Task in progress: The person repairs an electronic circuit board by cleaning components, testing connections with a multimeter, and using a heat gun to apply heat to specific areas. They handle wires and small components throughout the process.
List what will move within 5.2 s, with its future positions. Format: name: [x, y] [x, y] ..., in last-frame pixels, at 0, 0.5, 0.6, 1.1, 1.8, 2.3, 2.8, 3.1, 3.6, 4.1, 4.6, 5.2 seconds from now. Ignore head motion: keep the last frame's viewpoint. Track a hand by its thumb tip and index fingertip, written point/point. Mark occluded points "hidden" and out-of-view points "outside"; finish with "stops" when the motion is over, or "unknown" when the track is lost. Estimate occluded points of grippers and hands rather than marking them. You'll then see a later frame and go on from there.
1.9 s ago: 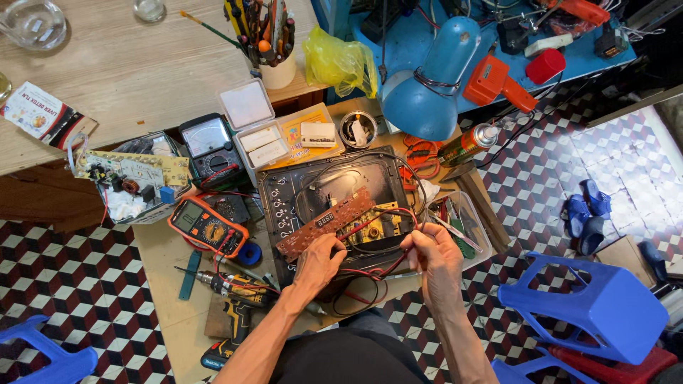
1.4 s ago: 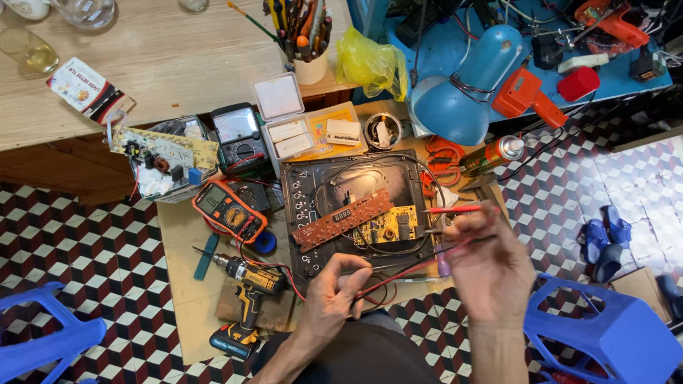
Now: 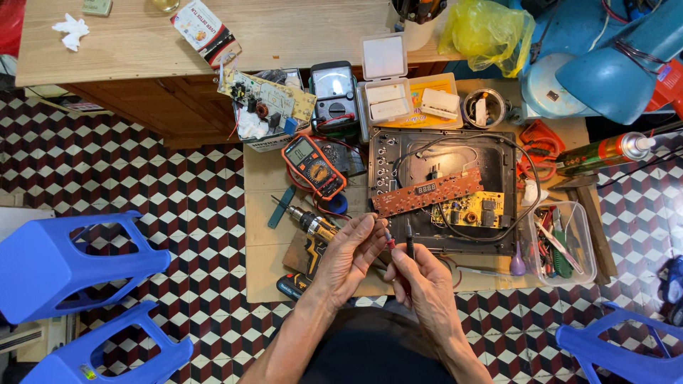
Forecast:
red multimeter probe: [396, 259] [387, 247] [387, 247] [388, 246] [385, 243] [387, 236] [385, 266] [378, 262] [377, 264] [377, 263] [377, 263] [377, 276]
black multimeter probe: [410, 247] [400, 240] [400, 240] [401, 238] [399, 236] [397, 235] [396, 235] [421, 235] [393, 246] [394, 246] [395, 246] [413, 231]
left hand: [364, 223]/[371, 219] [364, 223]/[366, 215] [362, 222]/[365, 213] [363, 221]/[367, 212] [366, 220]/[369, 210] [374, 223]/[373, 204] [374, 224]/[374, 208] [372, 222]/[373, 209] [374, 228]/[375, 213] [374, 228]/[376, 212] [375, 228]/[372, 215] [388, 242]/[389, 234]
right hand: [402, 253]/[390, 255] [393, 248]/[384, 256] [394, 247]/[384, 253] [392, 245]/[383, 252] [392, 243]/[382, 246] [390, 241]/[379, 243] [389, 241]/[376, 243] [413, 239]/[416, 214] [391, 233]/[384, 220] [391, 233]/[384, 220] [395, 233]/[387, 221] [402, 236]/[398, 236]

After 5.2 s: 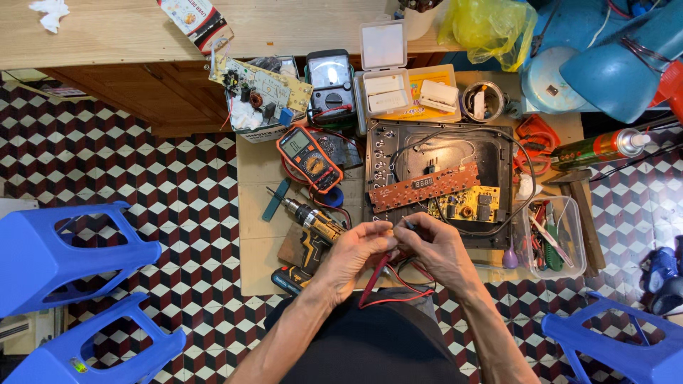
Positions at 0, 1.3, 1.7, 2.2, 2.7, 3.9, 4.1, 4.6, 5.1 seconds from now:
red multimeter probe: [376, 273] [402, 266] [425, 218] [444, 211] [443, 211] [444, 208] [446, 209] [468, 201] [450, 221]
black multimeter probe: [413, 228] [443, 271] [463, 252] [470, 237] [466, 238] [469, 218] [472, 221] [487, 208] [463, 222]
tiny electronic component: hidden [445, 220] [459, 200] [466, 188] [463, 189] [460, 194] [462, 197] [481, 190] [458, 207]
left hand: [387, 239]/[389, 230] [413, 258]/[420, 254] [452, 207]/[452, 202] [466, 198]/[464, 189] [463, 197]/[461, 188] [459, 194]/[454, 190] [461, 196]/[456, 192] [483, 189]/[478, 186] [458, 210]/[453, 207]
right hand: [401, 233]/[398, 232] [456, 220]/[451, 222] [473, 201]/[466, 203] [471, 189]/[465, 193] [466, 188]/[461, 193] [470, 206]/[462, 189] [466, 206]/[459, 192] [486, 195]/[476, 186] [464, 212]/[454, 206]

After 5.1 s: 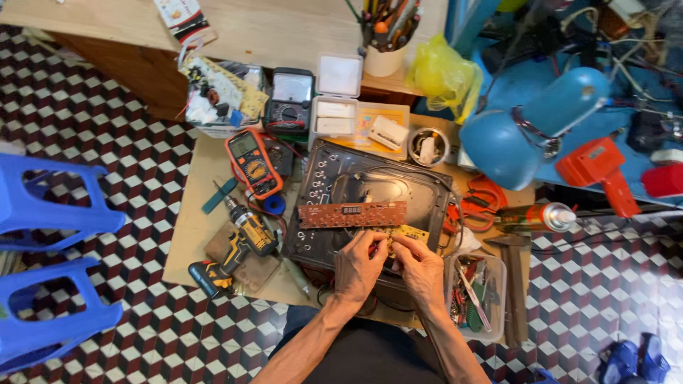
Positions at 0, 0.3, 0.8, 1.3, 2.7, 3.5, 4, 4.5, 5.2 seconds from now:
red multimeter probe: [374, 251] [332, 269] [291, 292] [275, 303] [279, 306] hidden hidden hidden hidden
black multimeter probe: [395, 256] [343, 266] [297, 285] [270, 293] [272, 297] hidden hidden hidden hidden
tiny electronic component: [390, 240] [337, 255] [285, 274] [259, 284] [262, 292] hidden hidden hidden hidden
left hand: [384, 242]/[380, 238] [333, 259]/[328, 256] [279, 282]/[273, 278] [255, 289]/[250, 285] [259, 295]/[254, 290] [273, 291]/[267, 286] stops
right hand: [396, 246]/[392, 239] [347, 259]/[343, 255] [300, 280]/[295, 275] [267, 289]/[266, 285] [267, 294]/[267, 289] [283, 289]/[283, 282] stops

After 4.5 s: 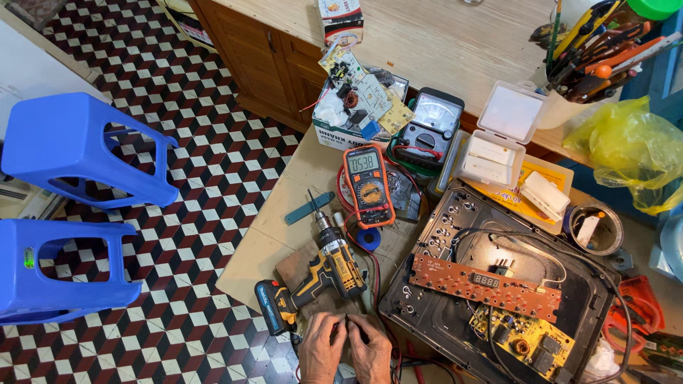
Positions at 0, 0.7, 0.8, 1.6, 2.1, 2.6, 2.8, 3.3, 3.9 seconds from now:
red multimeter probe: hidden hidden hidden [331, 272] [333, 294] stops
black multimeter probe: hidden hidden hidden [395, 337] outside hidden hidden hidden hidden
tiny electronic component: hidden hidden hidden hidden [519, 346] [530, 343] [534, 342] [543, 340] hidden
left hand: [342, 323]/[337, 317] [342, 324]/[338, 316] [341, 324]/[338, 316] [363, 277]/[367, 266] [509, 340]/[512, 337] [502, 322]/[497, 307] [509, 341]/[497, 322] [556, 352]/[580, 332] [524, 310]/[544, 278]
right hand: [352, 325]/[352, 318] [352, 324]/[353, 316] [352, 324]/[353, 317] [399, 310]/[391, 299] [527, 368]/[516, 346] [626, 380]/[633, 369] [573, 351]/[558, 339] [537, 340]/[527, 338] outside/[659, 382]

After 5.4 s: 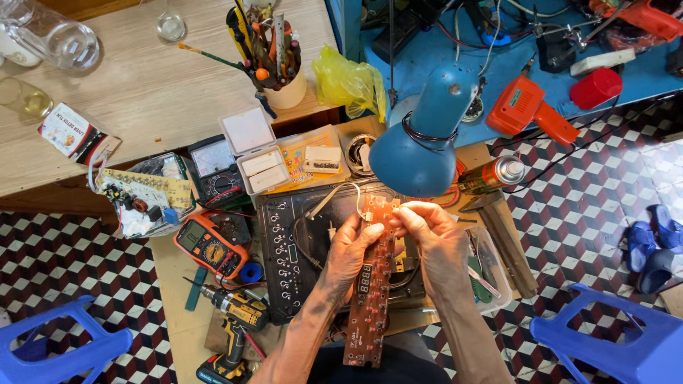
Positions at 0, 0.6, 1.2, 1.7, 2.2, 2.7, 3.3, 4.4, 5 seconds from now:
long brown and green circuit board: [372, 279] [372, 272] [332, 255] [331, 258] [294, 264] [324, 256] [329, 263] stops
silver solder wire: hidden hidden hidden hidden hidden hidden hidden [462, 256] [499, 254]
left hand: [379, 225]/[385, 208] [383, 220]/[389, 202] [370, 235]/[363, 204] [371, 236]/[366, 202] [329, 234]/[313, 199] [360, 250]/[367, 220] [365, 255]/[362, 224] [360, 281]/[353, 275] [483, 253]/[493, 260]
right hand: [406, 215]/[401, 209] [399, 202]/[395, 198] [395, 207]/[388, 202] [396, 209]/[388, 204] [411, 214]/[406, 208] [409, 224]/[406, 220] [402, 210]/[397, 208] [475, 241]/[477, 239] [523, 254]/[507, 255]

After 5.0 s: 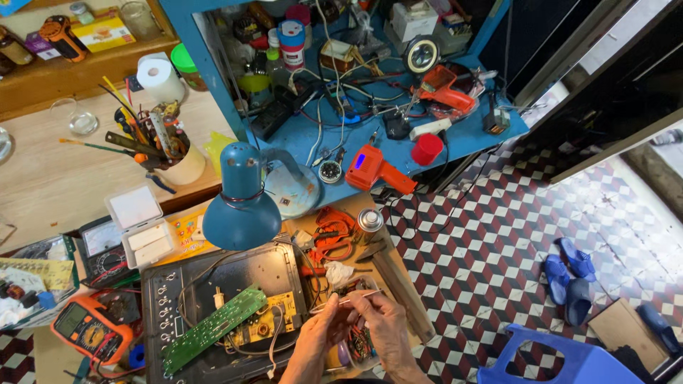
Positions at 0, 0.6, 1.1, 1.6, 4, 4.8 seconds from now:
orange soldering gun: [366, 167] [362, 172] [384, 185] [352, 187] outside [305, 338]
silver solder wire: [344, 300] [279, 356] outside [229, 378] hidden [186, 287]
right hand: [355, 298]/[348, 300] [386, 183]/[384, 164] [367, 207]/[369, 207] [330, 200]/[334, 203] outside/[377, 371] [276, 357]/[279, 351]

